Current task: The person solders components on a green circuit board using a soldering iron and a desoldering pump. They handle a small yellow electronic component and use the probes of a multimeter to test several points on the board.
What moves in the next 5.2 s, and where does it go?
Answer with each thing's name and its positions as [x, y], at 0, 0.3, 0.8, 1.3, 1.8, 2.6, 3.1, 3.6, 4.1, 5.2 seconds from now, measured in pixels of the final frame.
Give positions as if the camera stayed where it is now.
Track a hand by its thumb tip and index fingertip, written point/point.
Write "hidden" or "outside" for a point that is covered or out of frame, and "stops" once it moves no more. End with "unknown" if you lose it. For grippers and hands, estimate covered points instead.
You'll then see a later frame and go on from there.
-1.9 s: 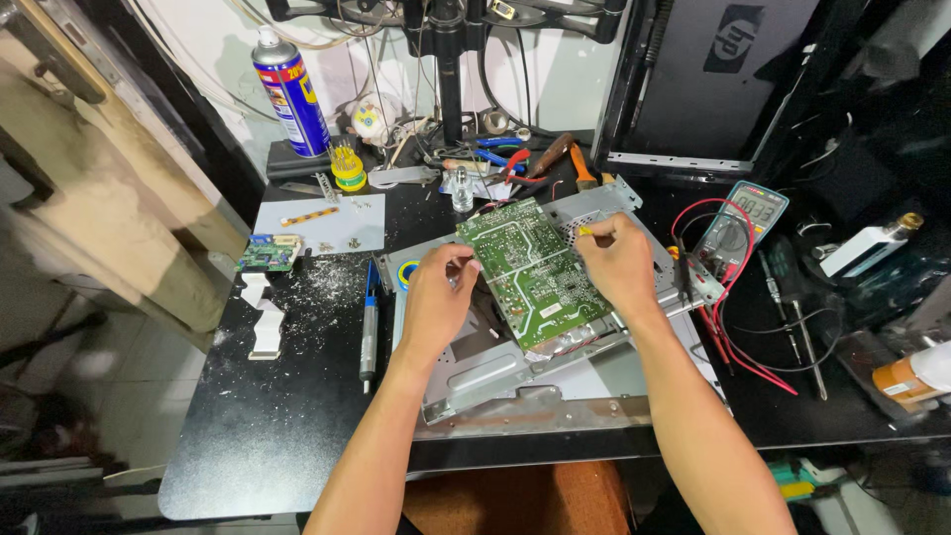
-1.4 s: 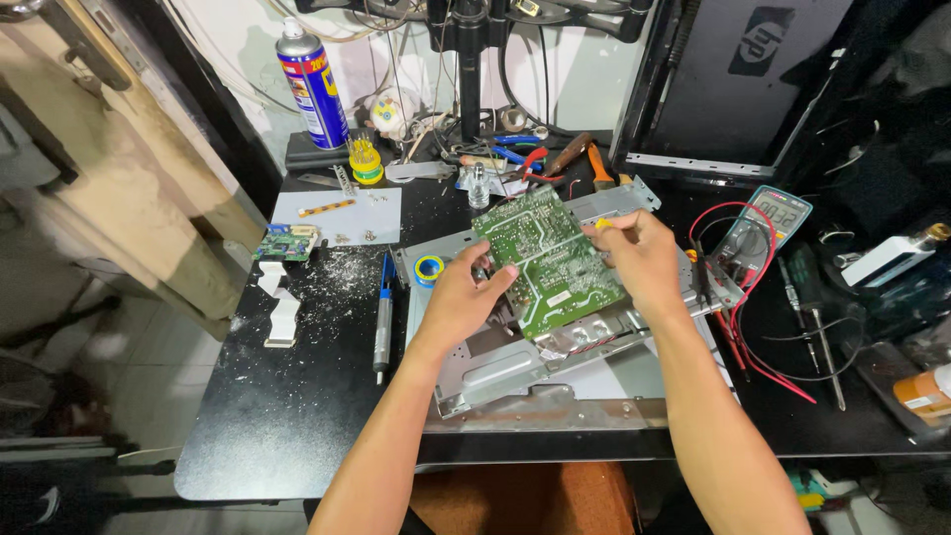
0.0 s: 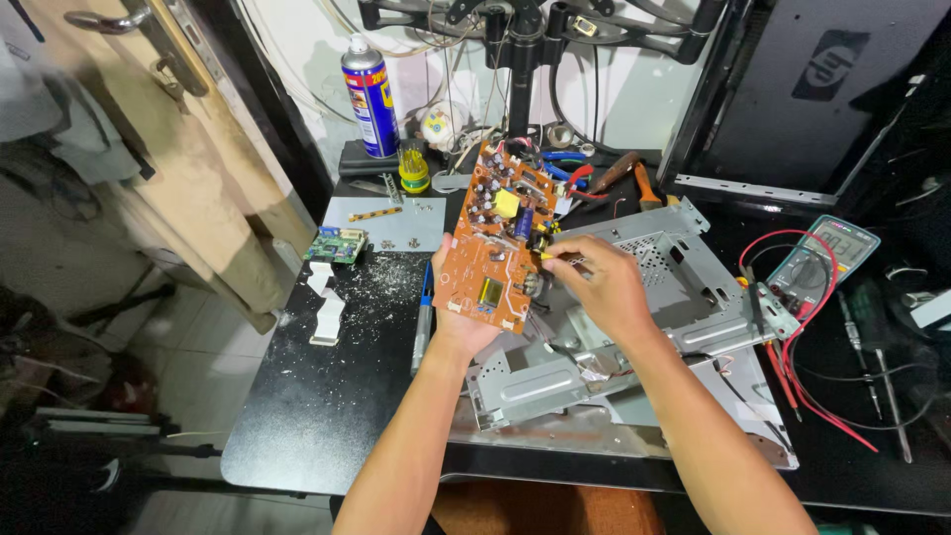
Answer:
green and orange circuit board: [498, 238] [496, 241] [494, 241] [496, 244] [496, 243] [494, 242] [485, 225] [523, 232] [559, 226] [559, 225]
small yellow electronic component: [545, 257] [542, 260] [538, 260] [533, 261] [533, 263] [529, 254] [512, 240] hidden hidden hidden
left hand: [444, 236]/[496, 230] [438, 236]/[493, 225] [436, 235]/[493, 225] [438, 236]/[494, 228] [438, 236]/[498, 228] [438, 236]/[488, 234] [475, 250]/[488, 209] [518, 254]/[483, 210] [516, 260]/[516, 234] [509, 250]/[520, 235]
right hand: [550, 266]/[553, 250] [548, 268]/[549, 254] [546, 268]/[547, 252] [545, 274]/[541, 254] [544, 274]/[541, 258] [557, 268]/[541, 250] [554, 288]/[542, 229] [554, 290]/[548, 236] [588, 255]/[574, 235] [578, 255]/[567, 244]

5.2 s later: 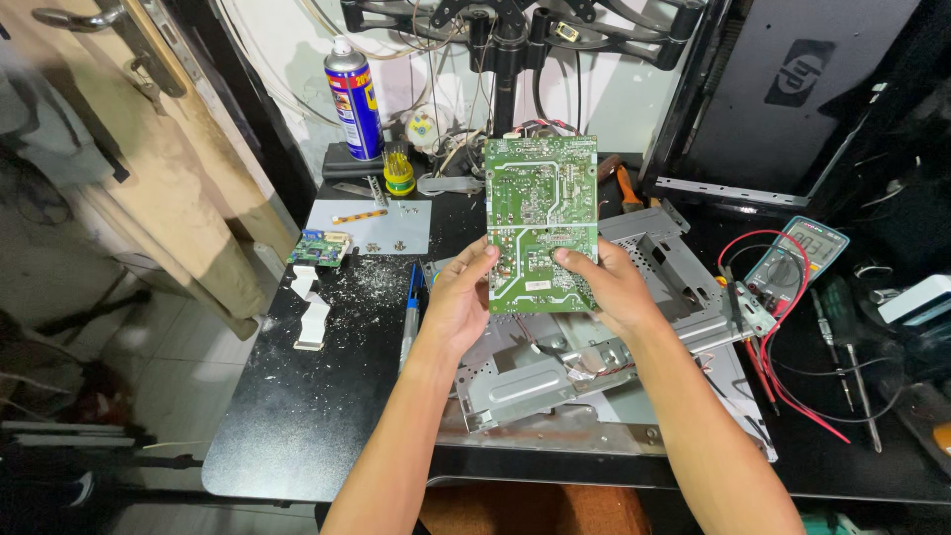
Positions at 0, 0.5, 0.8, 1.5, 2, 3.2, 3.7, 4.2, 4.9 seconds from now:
green and orange circuit board: [542, 226] [544, 224] [549, 226] [443, 227] [393, 309] [414, 169] [415, 208] [408, 208] [382, 210]
blue and black soldering iron: hidden hidden hidden hidden hidden [701, 198] [583, 257] [590, 259] [564, 255]
left hand: [493, 251]/[504, 236] [493, 251]/[506, 241] [502, 251]/[519, 246] [394, 285]/[402, 277] [349, 360]/[357, 350] [373, 220]/[390, 207] [379, 246]/[395, 232] [376, 246]/[394, 234] [352, 250]/[371, 238]
right hand: [561, 256]/[550, 245] [561, 256]/[551, 244] [572, 258]/[567, 249] [630, 181]/[594, 186] [502, 225]/[521, 214] [699, 233]/[709, 204] [600, 259]/[599, 250] [610, 251]/[603, 254] [583, 245]/[579, 247]

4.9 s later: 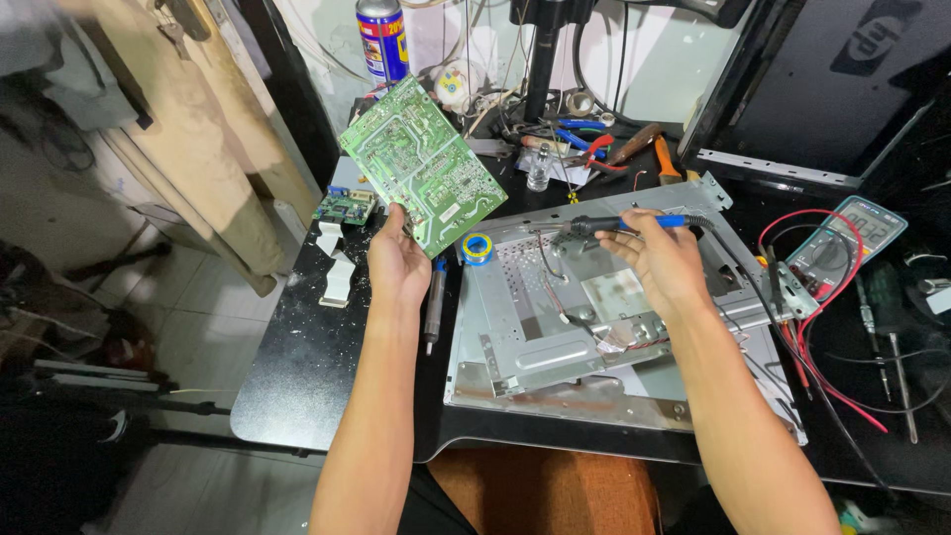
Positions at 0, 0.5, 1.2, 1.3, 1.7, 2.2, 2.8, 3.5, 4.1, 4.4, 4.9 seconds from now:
green and orange circuit board: [422, 166] hidden hidden hidden [437, 165] [507, 180] [548, 209] stops
blue and black soldering iron: [612, 224] [610, 225] [608, 226] [608, 226] [635, 213] [657, 202] [624, 215] [621, 221] stops
right hand: [634, 214]/[628, 216] [634, 216]/[626, 217] [631, 217]/[623, 218] [629, 218]/[621, 219] [661, 202]/[652, 207] [698, 195]/[671, 199] [654, 208]/[652, 212] [649, 214]/[650, 213] [649, 210]/[645, 213] [657, 206]/[649, 211] [650, 211]/[645, 213]

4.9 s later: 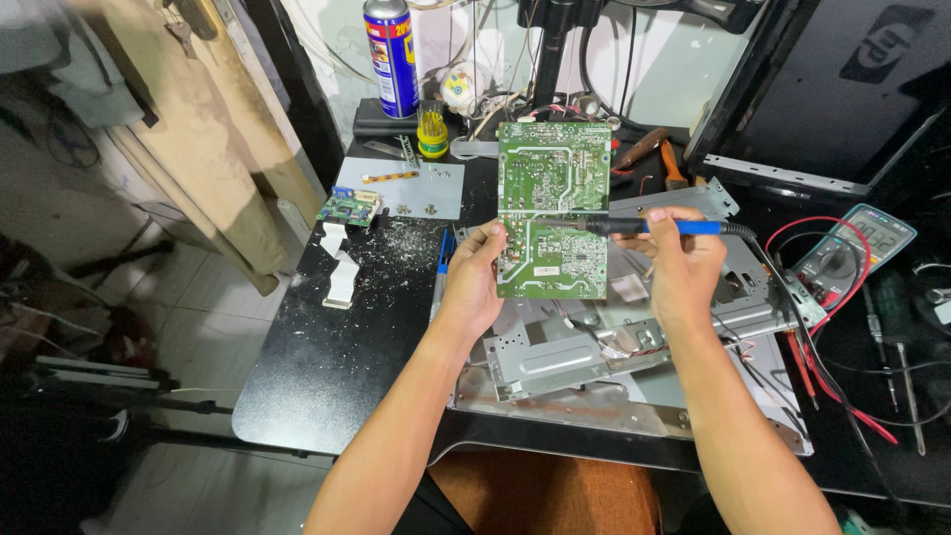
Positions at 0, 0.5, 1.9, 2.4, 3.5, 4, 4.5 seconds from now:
green and orange circuit board: [554, 211] [554, 210] [603, 254] [611, 259] [606, 273] stops
blue and black soldering iron: [627, 226] [625, 226] [747, 189] [691, 189] [676, 211] [680, 202] [666, 225]
blue and yellow solder wire spool: [483, 252] [483, 252] [483, 252] [483, 252] [483, 252] [481, 247] [513, 243]
left hand: [497, 227]/[509, 225] [496, 227]/[508, 225] [551, 246]/[564, 249] [558, 261]/[566, 262] [545, 266]/[549, 263] [495, 266]/[483, 224] [518, 261]/[528, 236]
right hand: [658, 215]/[654, 218] [652, 218]/[652, 219] [726, 198]/[743, 174] [654, 214]/[682, 181] [668, 210]/[666, 192] [708, 196]/[693, 193] [691, 208]/[680, 214]

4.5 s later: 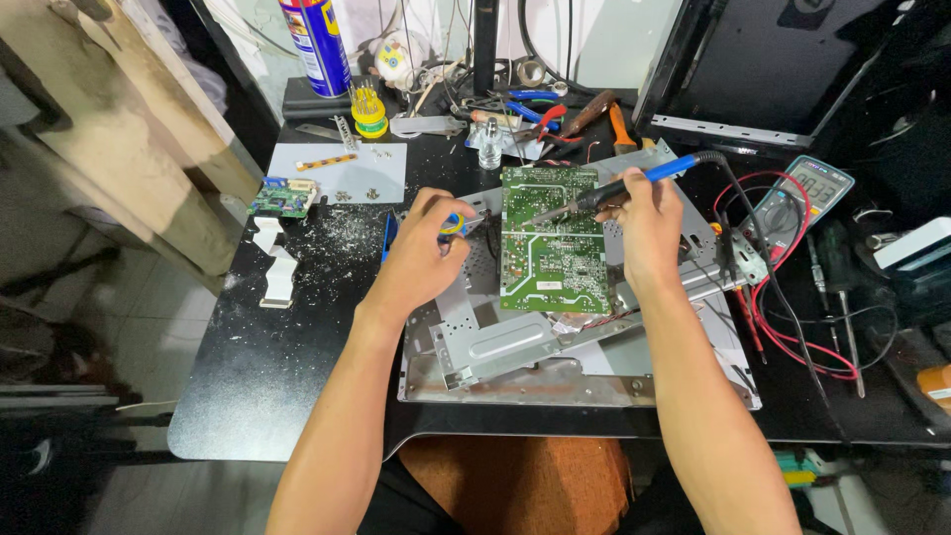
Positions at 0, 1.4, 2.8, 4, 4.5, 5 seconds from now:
blue and black soldering iron: [612, 190] [604, 200] stops
blue and yellow solder wire spool: [453, 224] [464, 244] stops
left hand: [462, 243]/[469, 216] [480, 243]/[492, 233] [484, 244]/[486, 224] stops
right hand: [635, 170]/[625, 178] [625, 176]/[613, 187] [617, 185]/[605, 189] stops

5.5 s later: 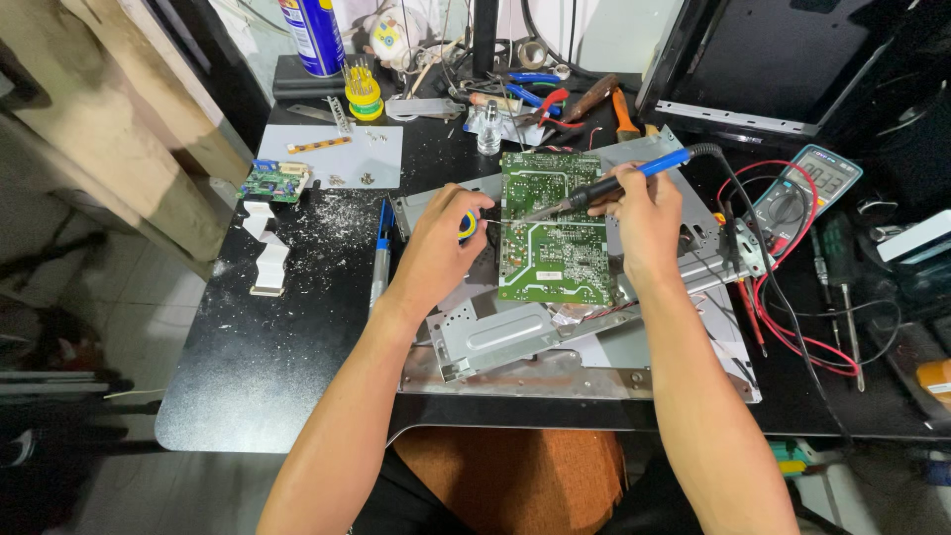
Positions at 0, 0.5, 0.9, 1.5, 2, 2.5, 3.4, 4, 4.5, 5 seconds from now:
green and orange circuit board: [554, 227] [554, 227] [554, 227] [554, 227] [554, 227] [554, 227] [530, 202] [470, 171] stops
blue and black soldering iron: [606, 189] [606, 189] [605, 189] [638, 159] [653, 149] [641, 151] [642, 129] [617, 127] [604, 134] [603, 133]
blue and yellow solder wire spool: [467, 226] [427, 197] [419, 193] [419, 197] [420, 203] [413, 207] [413, 207] hidden hidden hidden
left hand: [485, 228]/[486, 206] [437, 217]/[438, 172] [428, 208]/[424, 167] [429, 212]/[423, 172] [429, 218]/[426, 182] [491, 226]/[492, 210] [544, 249]/[477, 169] [407, 178]/[478, 165] [399, 179]/[467, 160] [406, 183]/[469, 168]
right hand: [626, 169]/[615, 172] [624, 171]/[613, 174] [625, 171]/[612, 174] [671, 146]/[658, 151] [685, 144]/[663, 144] [625, 155]/[623, 143] [609, 170]/[636, 139] [548, 187]/[596, 146] [528, 198]/[579, 154] [527, 199]/[578, 156]

